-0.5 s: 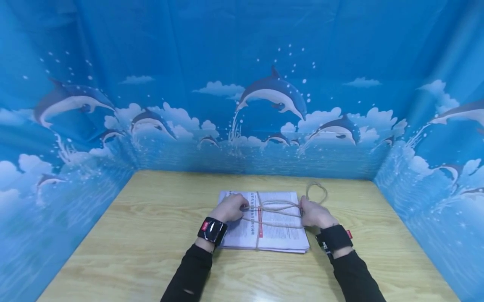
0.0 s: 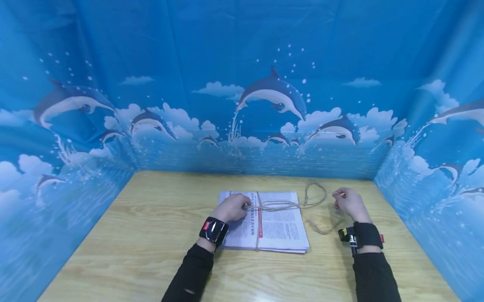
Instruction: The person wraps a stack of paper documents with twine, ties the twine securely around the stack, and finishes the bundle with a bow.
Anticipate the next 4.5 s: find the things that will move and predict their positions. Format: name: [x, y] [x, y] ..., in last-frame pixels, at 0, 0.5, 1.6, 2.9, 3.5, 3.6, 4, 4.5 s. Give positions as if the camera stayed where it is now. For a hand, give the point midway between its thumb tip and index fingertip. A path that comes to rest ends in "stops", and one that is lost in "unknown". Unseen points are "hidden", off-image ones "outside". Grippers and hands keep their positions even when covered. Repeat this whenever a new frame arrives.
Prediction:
brown twine: [260, 208] [263, 207] [273, 207] [259, 208] stops
left hand: [248, 210] [265, 201] [273, 207] [201, 202] [212, 196] [220, 195] [231, 204] [232, 200]
right hand: [333, 196] [331, 200] [347, 200] [345, 197] [303, 207] [293, 211] [283, 217] [279, 209]

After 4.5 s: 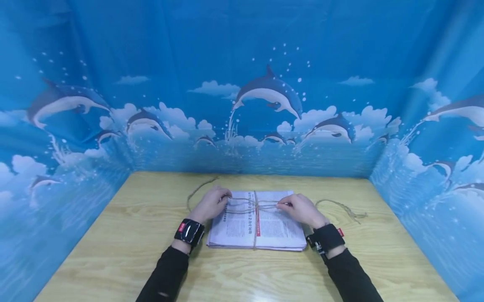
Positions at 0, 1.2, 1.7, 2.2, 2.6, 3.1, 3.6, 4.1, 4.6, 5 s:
left hand: [230, 199] [224, 207] [221, 212] [218, 215] [217, 213] [212, 211] [220, 209] [220, 212] [227, 208] [224, 211]
right hand: [276, 208] [281, 212] [285, 216] [280, 211] [278, 229] [284, 224] [289, 215] [290, 216] [283, 218] [284, 217]

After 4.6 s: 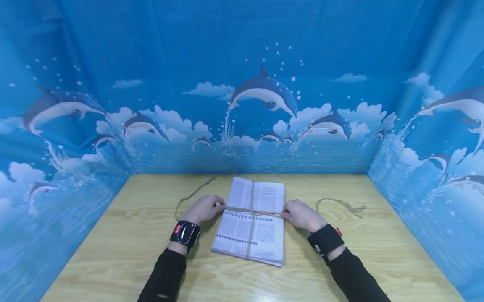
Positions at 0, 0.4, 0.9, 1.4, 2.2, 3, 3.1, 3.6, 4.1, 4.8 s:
left hand: [225, 208] [223, 211] [219, 215] [219, 216] [216, 216] [213, 213] [212, 215] [210, 214] [219, 194] [239, 185]
right hand: [281, 217] [282, 216] [282, 212] [282, 213] [286, 209] [285, 215] [286, 215] [280, 188] [276, 182] [252, 191]

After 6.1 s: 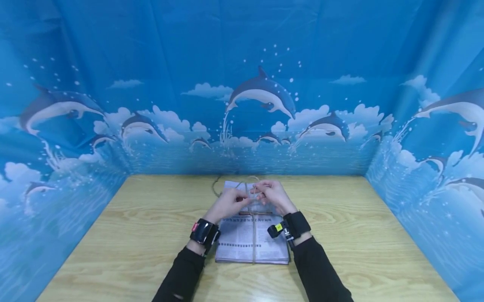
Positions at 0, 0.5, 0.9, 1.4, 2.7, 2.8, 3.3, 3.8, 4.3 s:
left hand: [249, 202] [243, 197] [247, 197] [232, 180] [189, 205] [187, 206] [179, 210] [171, 192] [196, 199]
right hand: [253, 186] [253, 191] [254, 192] [266, 181] [304, 189] [305, 191] [307, 192] [333, 182] [293, 189]

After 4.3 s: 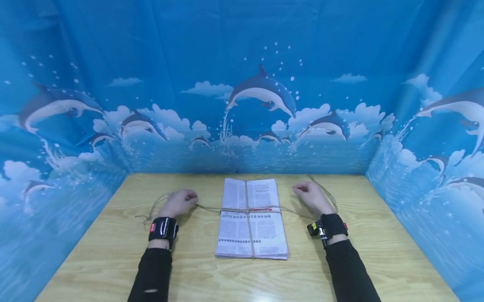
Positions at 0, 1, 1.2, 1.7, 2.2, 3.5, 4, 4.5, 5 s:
left hand: [196, 198] [224, 215] [224, 218] [219, 217] [222, 205] [240, 196] [239, 197] [237, 197] [243, 194]
right hand: [293, 188] [273, 211] [274, 214] [281, 209] [281, 197] [289, 166] [251, 156] [240, 180] [244, 194]

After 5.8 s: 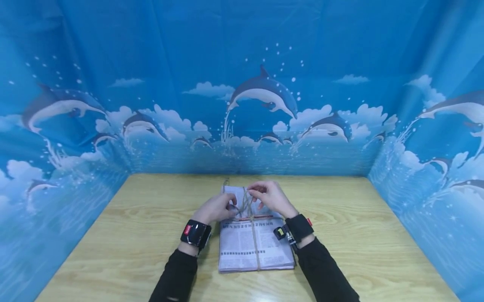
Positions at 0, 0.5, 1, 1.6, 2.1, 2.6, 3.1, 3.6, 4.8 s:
left hand: [235, 212] [236, 210] [228, 211] [232, 198] [244, 210] [249, 218] [248, 199] stops
right hand: [247, 191] [247, 192] [248, 192] [249, 192] [250, 192] [251, 192] [249, 193] [248, 194] [263, 208]

